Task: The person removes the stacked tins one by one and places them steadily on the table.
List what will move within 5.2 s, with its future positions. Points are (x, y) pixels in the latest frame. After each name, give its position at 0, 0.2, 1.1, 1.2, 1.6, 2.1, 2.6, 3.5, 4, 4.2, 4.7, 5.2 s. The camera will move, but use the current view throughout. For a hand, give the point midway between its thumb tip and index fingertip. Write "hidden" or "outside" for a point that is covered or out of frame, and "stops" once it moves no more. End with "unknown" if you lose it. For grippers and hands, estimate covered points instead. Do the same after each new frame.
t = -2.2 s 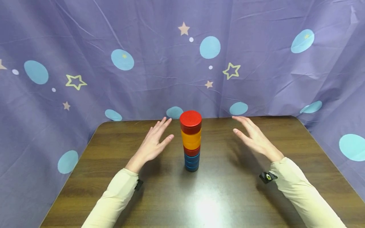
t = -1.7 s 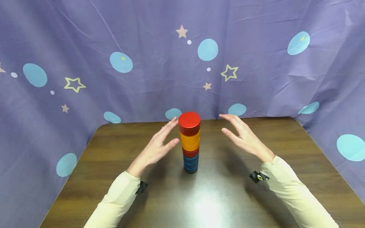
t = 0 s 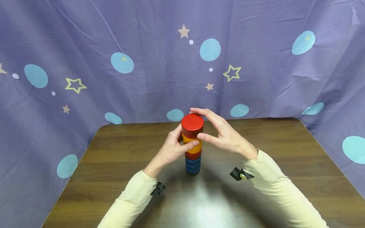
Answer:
red round tin: (193, 125) (191, 125) (202, 123) (206, 120) (212, 118) (216, 127) (216, 135) (209, 139) stops
right hand: (189, 122) (186, 124) (196, 121) (200, 119) (206, 117) (210, 126) (210, 134) (204, 139) (205, 138) (207, 136) (207, 133) (203, 130)

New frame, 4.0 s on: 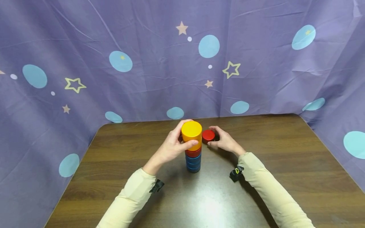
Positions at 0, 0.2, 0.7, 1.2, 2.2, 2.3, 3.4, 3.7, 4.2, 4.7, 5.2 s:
yellow round tin: (192, 132) (192, 132) (192, 132) (192, 132) (192, 132) (192, 132) (192, 129) (196, 127) (201, 125) (209, 124) (212, 127)
left hand: (193, 132) (192, 132) (192, 134) (193, 137) (194, 139) stops
right hand: (205, 136) (207, 134) (207, 130) (202, 128) (197, 125) (196, 126) (189, 129) (193, 127) (198, 126) (205, 124) (209, 127)

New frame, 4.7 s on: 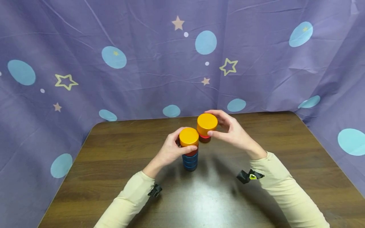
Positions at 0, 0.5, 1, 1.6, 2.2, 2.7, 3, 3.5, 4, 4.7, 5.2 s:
yellow round tin: (207, 124) (210, 126) (215, 128) (221, 133) (221, 132) (221, 133) (220, 134) (220, 134) stops
right hand: (202, 123) (206, 125) (211, 128) (217, 132) (218, 132) (218, 132) (216, 133) (216, 133) (215, 134) (215, 134) (218, 129)

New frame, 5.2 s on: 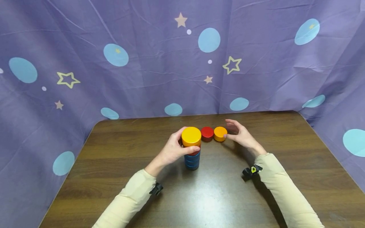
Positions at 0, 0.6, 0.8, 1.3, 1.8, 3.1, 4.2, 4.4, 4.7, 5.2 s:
yellow round tin: (192, 137) (192, 137) (192, 137) (192, 137) (191, 138) (199, 135) (222, 129) (227, 130) (234, 132) (238, 136)
right hand: (221, 128) (215, 124) (212, 124) (201, 131) (191, 135) (194, 134) (217, 127) (223, 129) (230, 131) (234, 134)

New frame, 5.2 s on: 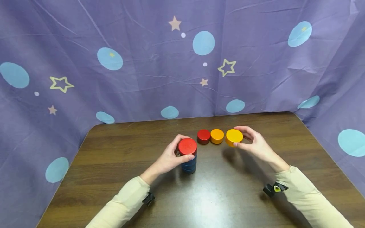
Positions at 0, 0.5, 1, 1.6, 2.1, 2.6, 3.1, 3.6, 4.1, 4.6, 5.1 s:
right hand: (230, 136) (230, 135) (228, 133) (226, 133) (226, 133) (227, 133) (230, 127) (224, 128) (215, 135) (204, 139) (193, 143)

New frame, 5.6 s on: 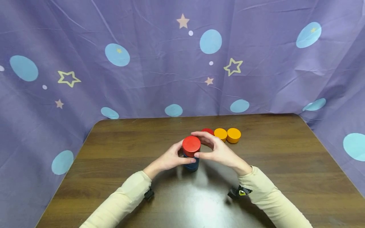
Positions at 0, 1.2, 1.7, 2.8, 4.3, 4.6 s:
red round tin: (192, 146) (203, 143) (213, 142) (238, 139) (249, 135) (249, 135)
right hand: (189, 144) (199, 141) (209, 140) (233, 138) (245, 133) (245, 134)

